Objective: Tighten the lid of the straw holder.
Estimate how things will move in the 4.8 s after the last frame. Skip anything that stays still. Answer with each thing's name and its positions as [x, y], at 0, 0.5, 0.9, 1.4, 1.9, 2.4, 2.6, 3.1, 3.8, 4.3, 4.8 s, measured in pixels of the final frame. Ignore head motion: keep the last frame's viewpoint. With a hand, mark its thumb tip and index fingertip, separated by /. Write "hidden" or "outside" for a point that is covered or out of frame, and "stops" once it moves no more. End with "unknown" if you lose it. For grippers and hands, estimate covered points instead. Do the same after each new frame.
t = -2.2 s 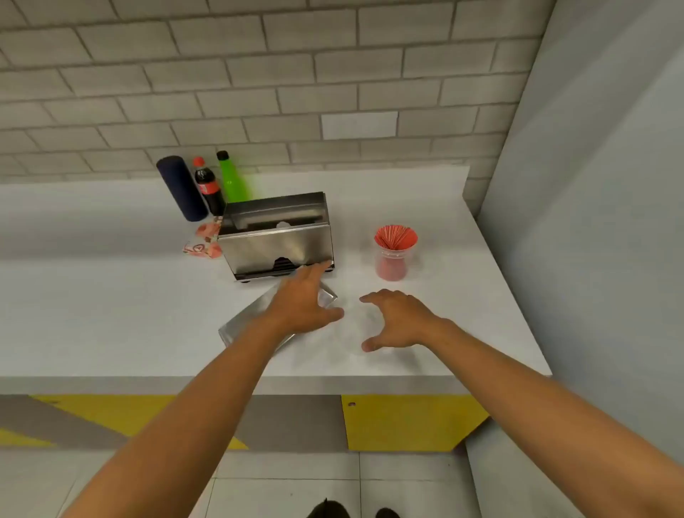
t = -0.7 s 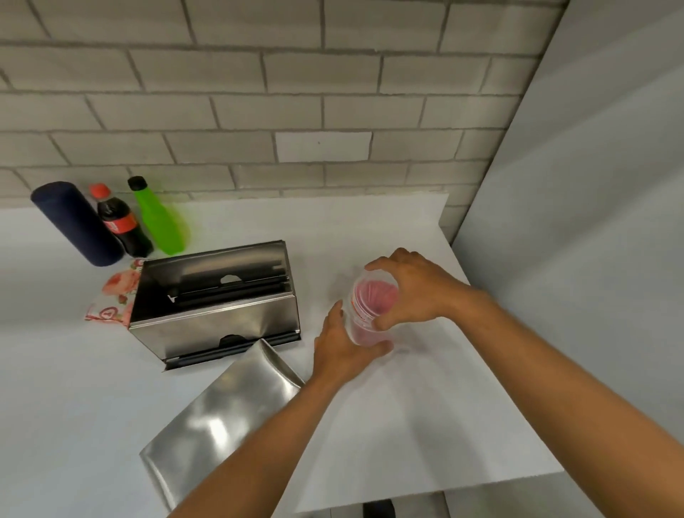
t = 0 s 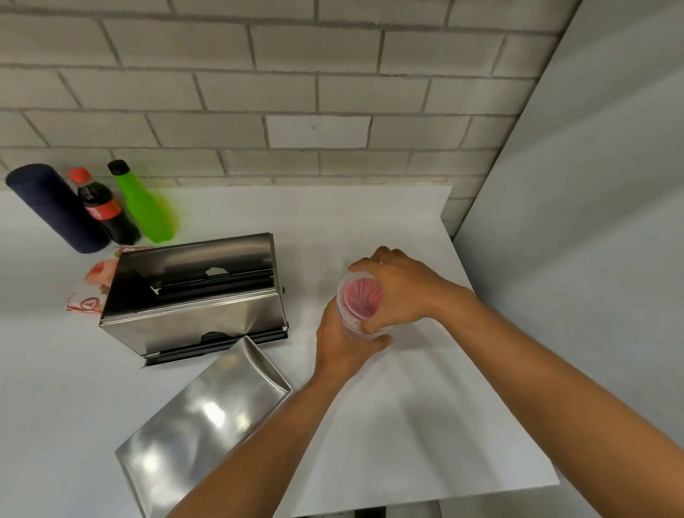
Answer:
right hand: [364, 330]/[350, 267] [367, 335]/[350, 268] [364, 334]/[352, 267] [370, 342]/[347, 269] [369, 341]/[351, 271] [363, 347]/[353, 266] [385, 346]/[341, 276] [366, 339]/[350, 274] [389, 340]/[341, 285] [388, 342]/[340, 286] [370, 341]/[347, 279]

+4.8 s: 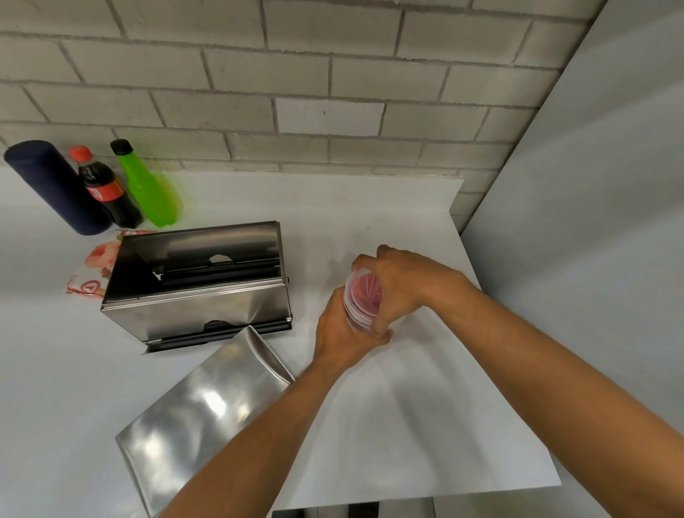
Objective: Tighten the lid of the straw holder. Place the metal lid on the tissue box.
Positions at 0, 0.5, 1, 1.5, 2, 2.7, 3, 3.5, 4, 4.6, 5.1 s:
clear plastic holder of red straws: [362, 299] [363, 299] [364, 304] [364, 302] [363, 300] [366, 298] [364, 297] [365, 297] [378, 306] stops
left hand: [400, 334]/[362, 285] [397, 337]/[365, 287] [389, 338]/[368, 299] [389, 339]/[369, 291] [402, 337]/[364, 289] [401, 332]/[361, 286] [401, 333]/[361, 290] [405, 335]/[363, 288] [362, 355]/[308, 311] [149, 429]/[116, 419] [146, 446]/[103, 433]
right hand: [377, 336]/[354, 272] [383, 339]/[350, 272] [395, 335]/[343, 287] [388, 339]/[342, 286] [372, 337]/[350, 277] [383, 338]/[358, 266] [372, 336]/[362, 273] [371, 337]/[361, 263] [329, 307]/[324, 257] [241, 381]/[264, 338] [251, 382]/[264, 368]

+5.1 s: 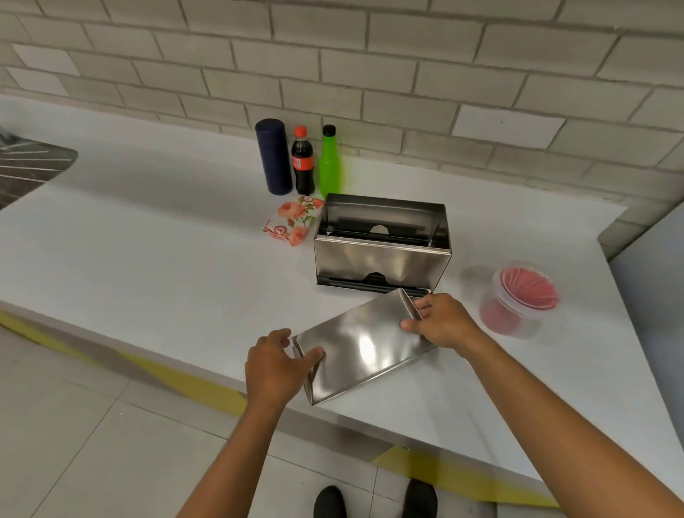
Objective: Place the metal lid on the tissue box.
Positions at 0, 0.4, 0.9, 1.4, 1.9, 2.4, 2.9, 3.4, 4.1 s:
flat rectangular metal lid: [361, 345] [361, 347] [367, 327] [391, 236] [396, 216] [389, 214] stops
left hand: [321, 347]/[288, 330] [311, 351]/[298, 345] [312, 335]/[296, 317] [328, 236]/[312, 211] [338, 211]/[327, 190] [331, 206]/[322, 187] stops
right hand: [403, 327]/[412, 322] [408, 331]/[417, 313] [422, 316]/[439, 294] [446, 239]/[465, 224] [443, 221]/[462, 212] [435, 220]/[454, 214] [430, 220]/[449, 217] [429, 219]/[448, 223] [428, 220]/[445, 235]

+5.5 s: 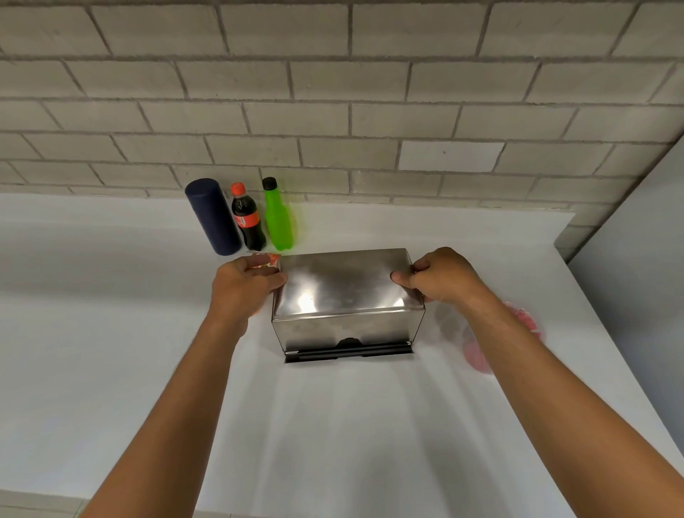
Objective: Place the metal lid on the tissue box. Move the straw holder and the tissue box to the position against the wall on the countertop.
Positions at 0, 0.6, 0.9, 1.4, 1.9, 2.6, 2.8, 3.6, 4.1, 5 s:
clear plastic holder of red straws: [509, 333] [509, 333] [509, 333] [509, 333] [509, 333] [522, 319] [521, 299] [508, 245] [503, 240] [501, 240]
left hand: [286, 274]/[272, 261] [307, 316]/[261, 271] [313, 347]/[255, 295] [364, 399]/[317, 361] [483, 380]/[459, 342] [504, 350]/[486, 314] [503, 325]/[497, 297] [502, 264]/[496, 241] [496, 258]/[483, 238] [478, 355]/[469, 330]
right hand: [394, 275]/[416, 293] [397, 327]/[430, 281] [401, 360]/[431, 310] [476, 402]/[503, 371] [521, 380]/[539, 343] [529, 350]/[532, 314] [522, 329]/[531, 296] [514, 267]/[518, 242] [514, 260]/[517, 237] [490, 334]/[486, 308]

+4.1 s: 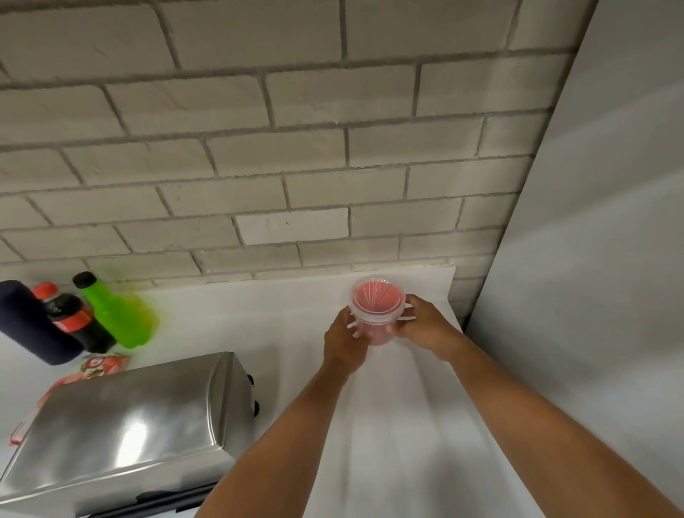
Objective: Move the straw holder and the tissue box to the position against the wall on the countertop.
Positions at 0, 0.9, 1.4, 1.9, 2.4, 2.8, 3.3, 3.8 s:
flat rectangular metal lid: [123, 422] [123, 422] [123, 422] [120, 427] [161, 395] [209, 342] [233, 307] [238, 299]
stainless steel tissue box: [139, 477] [139, 477] [139, 477] [136, 478] [173, 444] [219, 387] [240, 348] [245, 339]
left hand: [370, 332]/[358, 309] [306, 500]/[299, 461] outside outside/[30, 479] [77, 466]/[89, 456] [143, 399]/[149, 393] [174, 355]/[181, 350] [179, 344]/[185, 343]
right hand: [388, 334]/[394, 303] [313, 471]/[325, 421] outside/[242, 436] [180, 511]/[232, 442] [224, 445]/[242, 416] [264, 387]/[277, 371] [283, 349]/[292, 337] [286, 341]/[297, 326]

